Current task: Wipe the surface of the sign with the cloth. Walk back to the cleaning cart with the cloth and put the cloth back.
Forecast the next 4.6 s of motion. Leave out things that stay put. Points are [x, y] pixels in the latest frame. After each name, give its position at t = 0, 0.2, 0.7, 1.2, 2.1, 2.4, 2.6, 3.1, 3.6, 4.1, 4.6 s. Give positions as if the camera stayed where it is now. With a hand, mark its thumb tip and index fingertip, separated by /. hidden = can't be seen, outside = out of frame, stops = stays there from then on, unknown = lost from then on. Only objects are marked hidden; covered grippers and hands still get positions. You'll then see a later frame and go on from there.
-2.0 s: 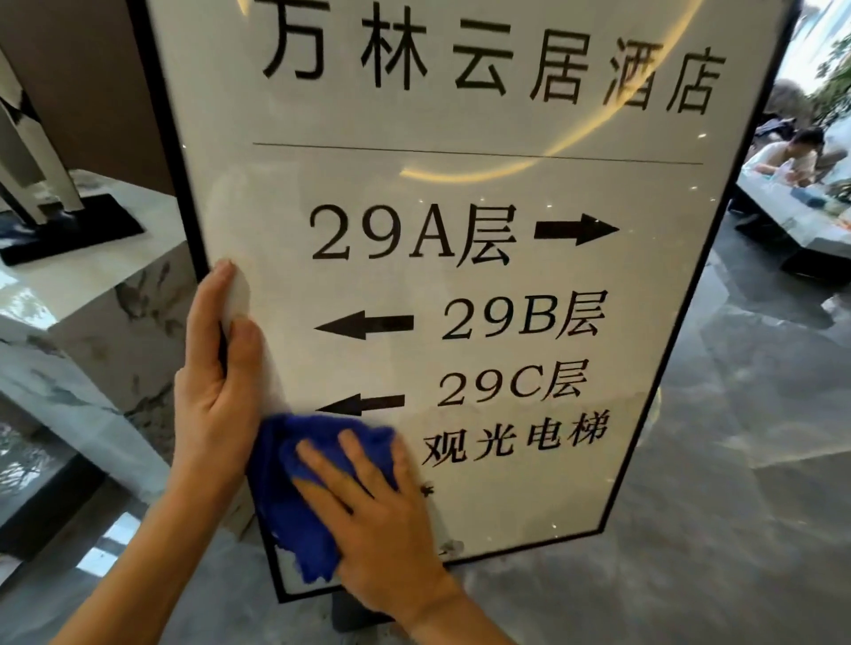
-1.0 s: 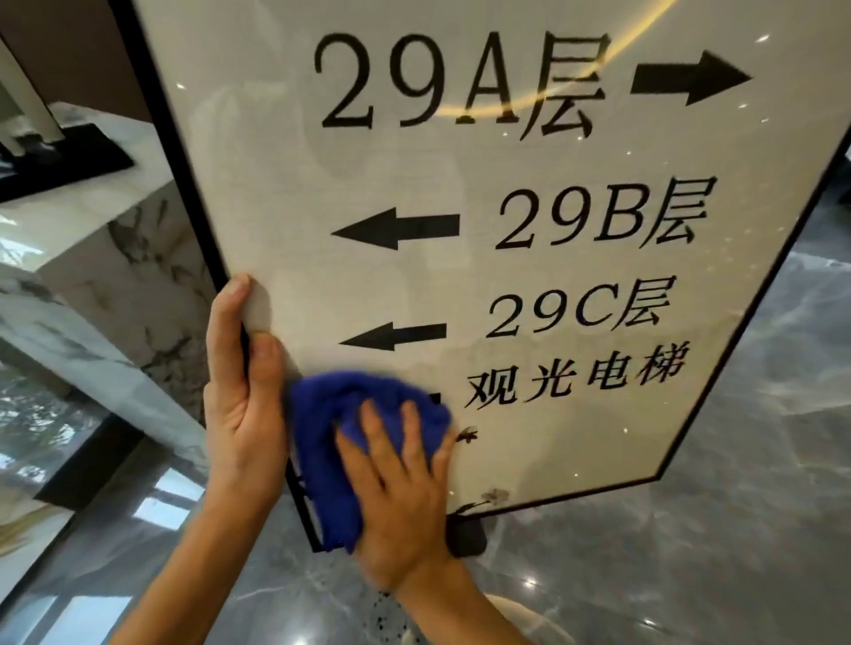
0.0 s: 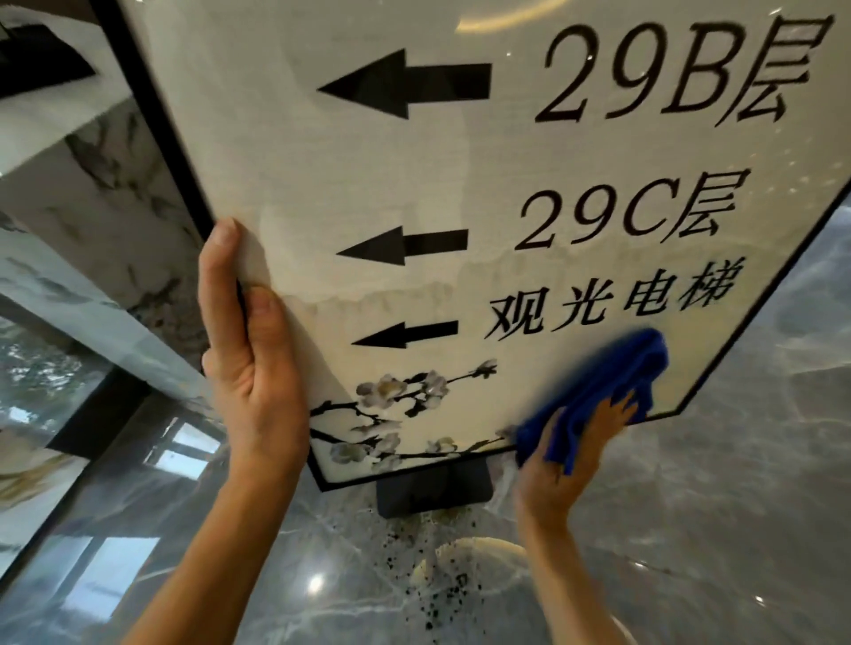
blue cloth: [598, 392] [447, 438] [328, 623] outside hidden hidden hidden hidden hidden hidden hidden
left hand: [250, 296]/[212, 229] [261, 299]/[230, 234] [277, 298]/[221, 214] [208, 545]/[365, 570] unknown
right hand: [568, 412]/[625, 387] [406, 466]/[436, 418] [380, 539]/[378, 552] outside unknown

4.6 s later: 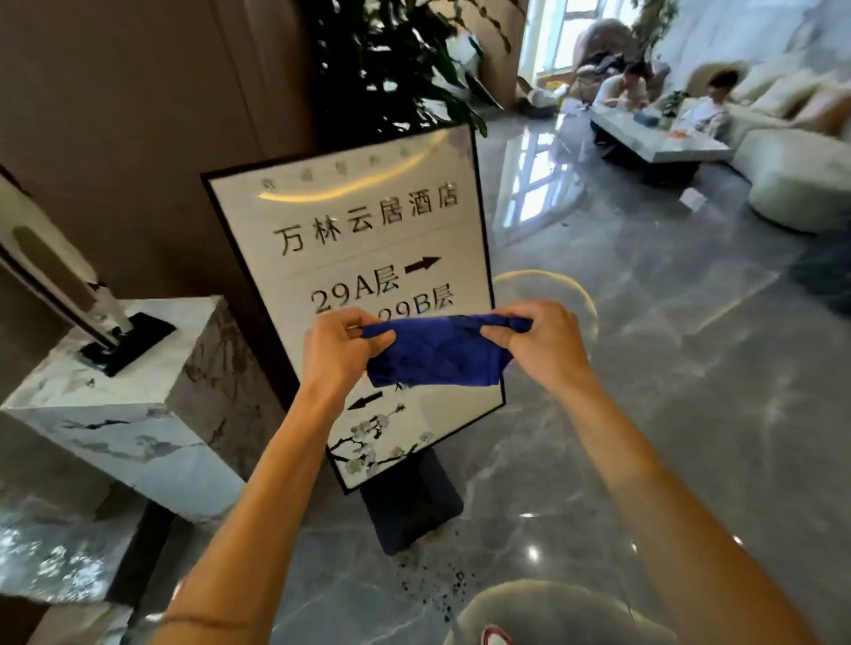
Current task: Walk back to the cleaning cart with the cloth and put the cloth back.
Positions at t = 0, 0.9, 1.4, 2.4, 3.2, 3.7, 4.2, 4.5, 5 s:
blue cloth: [437, 351] [650, 551] outside hidden hidden hidden hidden hidden hidden
left hand: [390, 333]/[386, 333] [591, 493]/[597, 492] outside unknown
right hand: [484, 328]/[484, 319] [738, 567]/[742, 559] outside unknown

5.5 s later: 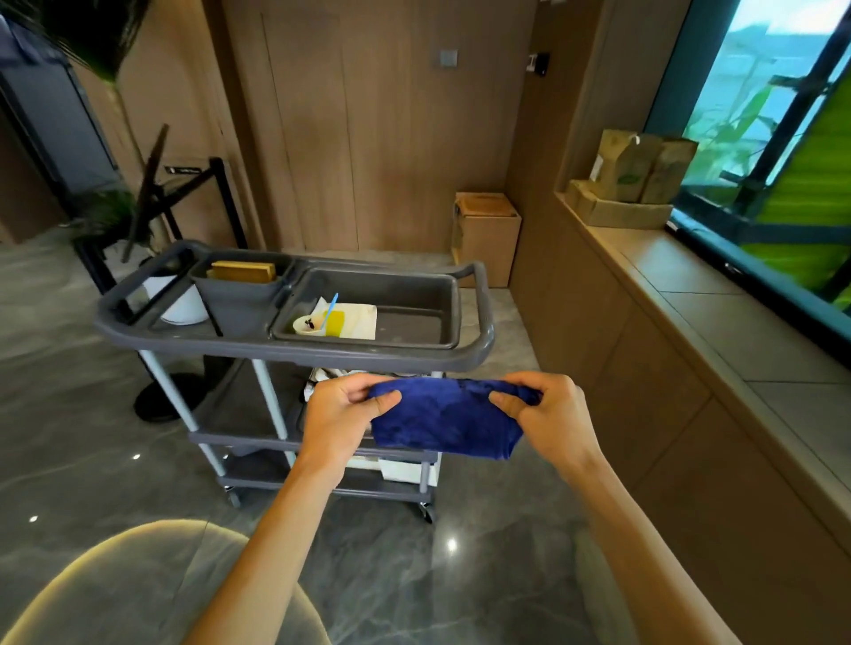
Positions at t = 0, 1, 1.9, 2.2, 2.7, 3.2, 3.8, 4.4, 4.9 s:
blue cloth: [447, 416] [414, 278] [403, 244] [407, 253] [404, 284] [407, 326] stops
left hand: [394, 400]/[398, 383] [386, 266]/[389, 259] [382, 240]/[386, 230] [388, 248]/[393, 239] [388, 282]/[392, 272] [392, 327]/[394, 315] [389, 338]/[387, 319] [399, 315]/[398, 314] [397, 322]/[393, 318]
right hand: [496, 394]/[489, 386] [445, 268]/[442, 264] [425, 240]/[423, 228] [427, 250]/[426, 239] [422, 284]/[421, 271] [422, 326]/[423, 310] [419, 337]/[427, 320] [402, 315]/[406, 316] [410, 325]/[419, 320]

